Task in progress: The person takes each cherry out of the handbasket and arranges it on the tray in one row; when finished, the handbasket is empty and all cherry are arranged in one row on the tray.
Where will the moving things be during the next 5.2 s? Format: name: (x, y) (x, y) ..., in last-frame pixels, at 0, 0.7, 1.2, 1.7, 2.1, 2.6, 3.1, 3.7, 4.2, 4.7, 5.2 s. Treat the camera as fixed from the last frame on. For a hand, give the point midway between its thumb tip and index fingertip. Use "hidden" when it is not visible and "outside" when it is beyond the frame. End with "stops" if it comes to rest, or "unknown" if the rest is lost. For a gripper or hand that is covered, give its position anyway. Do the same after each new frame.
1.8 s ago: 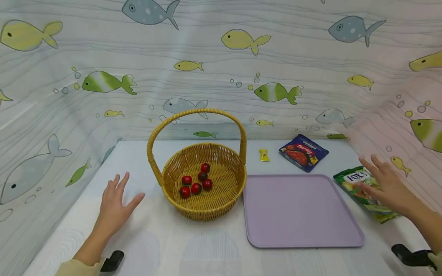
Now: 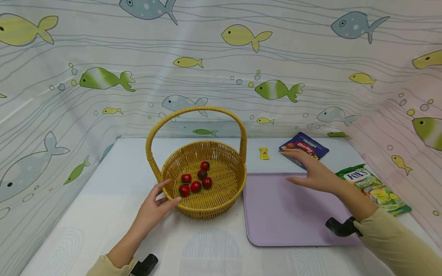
red cherry: (204, 166) (204, 166) (204, 166) (204, 166) (204, 166) (204, 166) (204, 166) (204, 168) (205, 163) (217, 176) (241, 185)
right hand: (280, 167) (253, 169) (233, 170) (210, 167) (201, 161) (195, 162) (196, 165) (199, 170) (199, 167) (211, 180) (235, 190)

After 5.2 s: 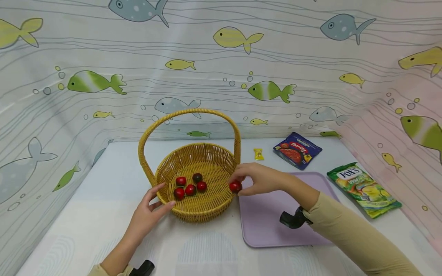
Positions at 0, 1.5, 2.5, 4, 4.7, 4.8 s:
red cherry: (235, 186) (258, 200) stops
right hand: (229, 191) (253, 205) (254, 187) (202, 170) (191, 166) (190, 165)

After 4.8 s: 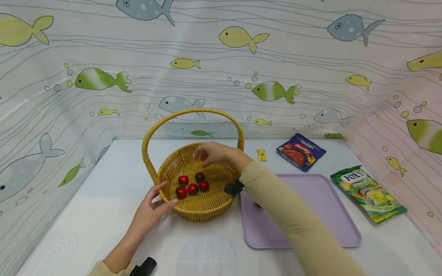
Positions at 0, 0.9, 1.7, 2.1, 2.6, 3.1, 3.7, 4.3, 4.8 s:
dark maroon cherry: (200, 177) (199, 176) (205, 171) (216, 175) (231, 183) (250, 184) (268, 197) (274, 202) (274, 202)
right hand: (193, 164) (195, 178) (200, 173) (212, 178) (227, 186) (246, 188) (264, 200) (271, 205) (271, 205)

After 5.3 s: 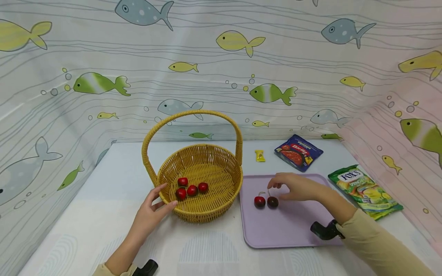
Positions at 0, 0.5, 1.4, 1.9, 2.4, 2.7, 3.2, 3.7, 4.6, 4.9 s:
red cherry: (203, 187) (203, 187) (203, 187) (203, 187) (203, 187) (203, 187) (202, 188) (203, 178) (236, 183) (247, 183)
right hand: (271, 195) (254, 182) (216, 172) (200, 172) (197, 178) (197, 185) (197, 189) (198, 181) (232, 186) (242, 186)

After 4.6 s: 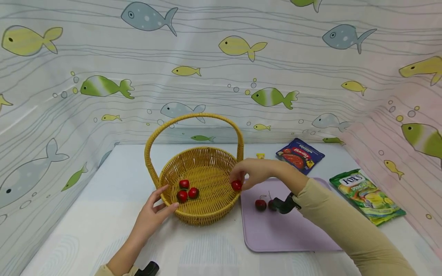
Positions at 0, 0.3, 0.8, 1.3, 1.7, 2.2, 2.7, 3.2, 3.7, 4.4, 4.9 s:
red cherry: (237, 185) (248, 185) (269, 194) (282, 201) (286, 205) stops
right hand: (233, 188) (243, 189) (266, 197) (279, 204) (283, 207) (282, 208) (281, 197) (260, 185) (237, 181) (210, 180) (194, 183)

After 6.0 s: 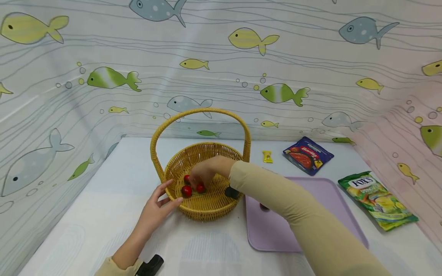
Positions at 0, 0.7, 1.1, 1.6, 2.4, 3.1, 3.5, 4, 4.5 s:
red cherry: (200, 188) (210, 180) (233, 185) (257, 191) (289, 200) (309, 203) stops
right hand: (198, 191) (206, 184) (228, 188) (252, 195) (285, 204) (304, 206) (303, 208) (305, 202) (291, 201)

